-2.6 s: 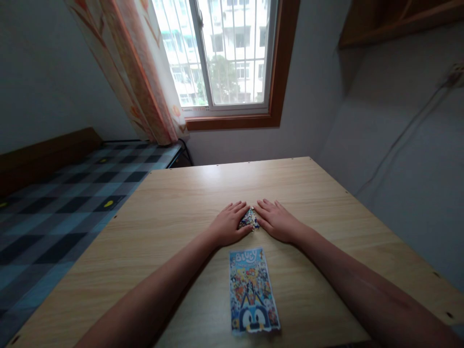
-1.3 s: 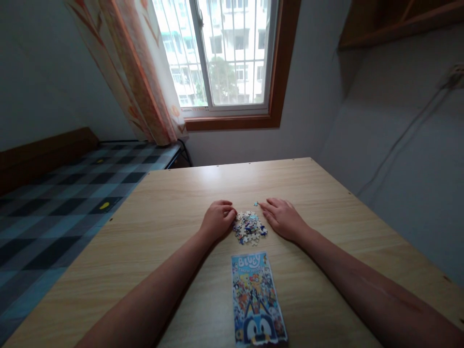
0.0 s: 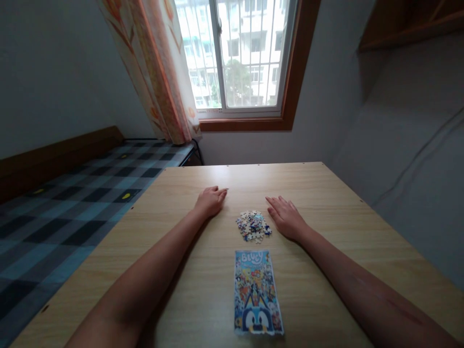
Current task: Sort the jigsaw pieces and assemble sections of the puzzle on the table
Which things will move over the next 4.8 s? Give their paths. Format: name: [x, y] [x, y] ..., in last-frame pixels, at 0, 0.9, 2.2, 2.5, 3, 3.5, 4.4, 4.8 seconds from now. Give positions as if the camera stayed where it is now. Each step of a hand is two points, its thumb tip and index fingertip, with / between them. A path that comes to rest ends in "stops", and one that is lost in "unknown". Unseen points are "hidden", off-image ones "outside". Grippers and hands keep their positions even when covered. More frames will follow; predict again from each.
small pale jigsaw piece: [226, 189] [204, 187] stops
small bluish jigsaw piece: hidden hidden [264, 211] [263, 204] [231, 195] [222, 191] [210, 185] [209, 183]
left hand: [226, 192]/[227, 190] [206, 193]/[207, 190] [208, 195]/[205, 190] [209, 195]/[205, 190] [209, 196]/[205, 189] [206, 194]/[206, 190] [204, 188]/[204, 185] [204, 189]/[204, 186]
right hand: [269, 209]/[266, 199] [268, 220]/[260, 218] [269, 213]/[269, 215] [267, 205]/[267, 206] [231, 195]/[230, 194] [223, 190]/[220, 190] [212, 184]/[212, 186] [211, 184]/[211, 185]

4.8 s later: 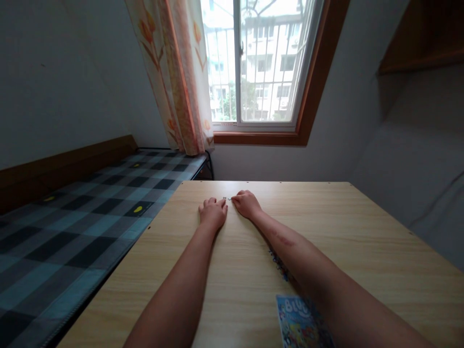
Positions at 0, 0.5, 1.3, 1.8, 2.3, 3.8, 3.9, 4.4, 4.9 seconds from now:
left hand: [226, 205]/[225, 201] [227, 205]/[225, 201] [220, 202]/[218, 199] stops
right hand: [233, 200]/[232, 201] [233, 199]/[231, 200] [235, 197]/[232, 197] [235, 198]/[233, 201] [234, 198]/[231, 199] [301, 235]/[294, 225] [301, 237]/[293, 227] [299, 236]/[292, 231] [285, 224]/[279, 218]

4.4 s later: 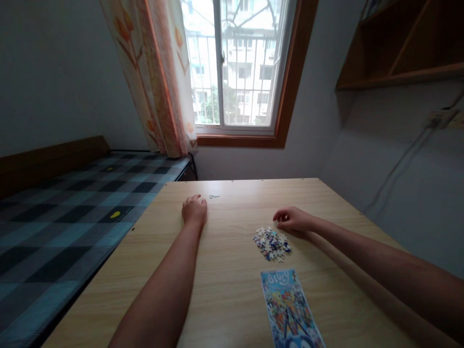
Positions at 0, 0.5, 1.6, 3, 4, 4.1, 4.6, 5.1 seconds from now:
small bluish jigsaw piece: hidden hidden [217, 212] [205, 199] stops
left hand: [203, 200]/[200, 196] [204, 200]/[203, 197] [217, 215]/[215, 221] [202, 200]/[204, 201] [202, 200]/[205, 201] [202, 200]/[205, 200] [201, 200]/[204, 200] [203, 195]/[206, 192]
right hand: [279, 226]/[273, 222] [267, 217]/[262, 212] [292, 210]/[288, 209] [293, 213]/[289, 213] [293, 212]/[290, 212] [293, 212]/[289, 212] [293, 212]/[289, 212] [287, 219]/[281, 218]

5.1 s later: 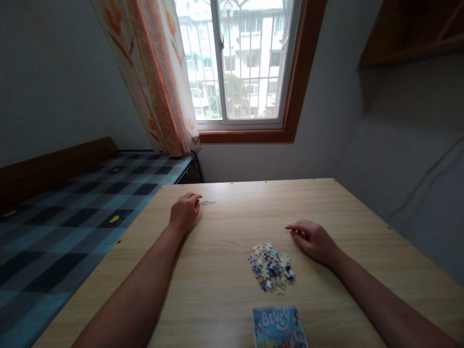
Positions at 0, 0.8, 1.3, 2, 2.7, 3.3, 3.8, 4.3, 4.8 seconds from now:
small whitish jigsaw piece: hidden [259, 247] [243, 235] [224, 221] [222, 206] [219, 204] stops
left hand: [198, 201]/[201, 198] [255, 249]/[260, 246] [238, 233]/[242, 236] [218, 224]/[221, 225] [227, 217]/[221, 213] [227, 213]/[219, 207] stops
right hand: [292, 233]/[285, 230] [285, 239]/[275, 238] [285, 240]/[277, 240] stops

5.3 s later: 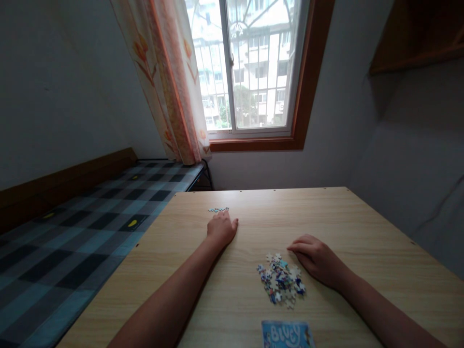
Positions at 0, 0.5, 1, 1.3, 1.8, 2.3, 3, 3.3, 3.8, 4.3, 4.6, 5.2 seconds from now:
blue and white jigsaw piece: hidden hidden hidden hidden hidden hidden hidden [286, 258] [297, 240] [295, 244] stops
left hand: [236, 219]/[227, 213] [236, 219]/[227, 212] [236, 219]/[227, 212] [236, 219]/[227, 212] [253, 230]/[249, 230] [266, 255]/[272, 255] [263, 251]/[267, 251] [265, 253]/[267, 253] [263, 252]/[269, 249] [263, 248]/[267, 250] [262, 247]/[267, 249] [265, 251]/[268, 250]
right hand: [296, 251]/[287, 252] [296, 251]/[287, 253] [296, 251]/[288, 254] [296, 251]/[288, 253] [295, 254]/[284, 251] [291, 256]/[278, 254] [289, 265]/[285, 262] [289, 266]/[288, 265] [298, 241]/[299, 243] [297, 243]/[290, 242] [296, 242]/[289, 241] [300, 247]/[291, 245]

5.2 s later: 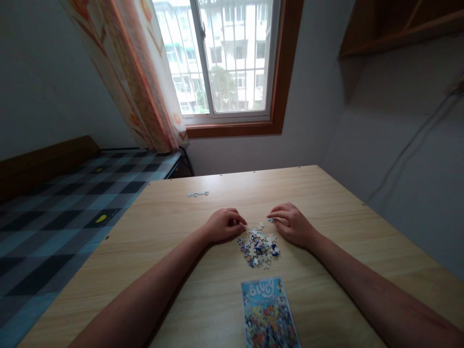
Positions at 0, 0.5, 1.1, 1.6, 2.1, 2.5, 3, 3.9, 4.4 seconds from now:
blue and white jigsaw piece: [272, 220] [270, 220] [270, 220] [270, 219] [270, 221] [241, 208] [220, 197] [214, 195] [214, 195]
left hand: [243, 227]/[246, 227] [243, 229]/[235, 229] [243, 230]/[236, 230] [243, 230]/[235, 230] [229, 208]/[222, 216] [157, 192]/[167, 200] [159, 193]/[168, 201] [164, 193]/[172, 200] [164, 193]/[172, 201]
right hand: [275, 220]/[267, 220] [277, 237]/[268, 238] [277, 227]/[278, 229] [273, 220]/[266, 218] [274, 221]/[269, 223] [246, 208]/[239, 210] [221, 196]/[217, 199] [217, 193]/[215, 195] [216, 194]/[215, 195]

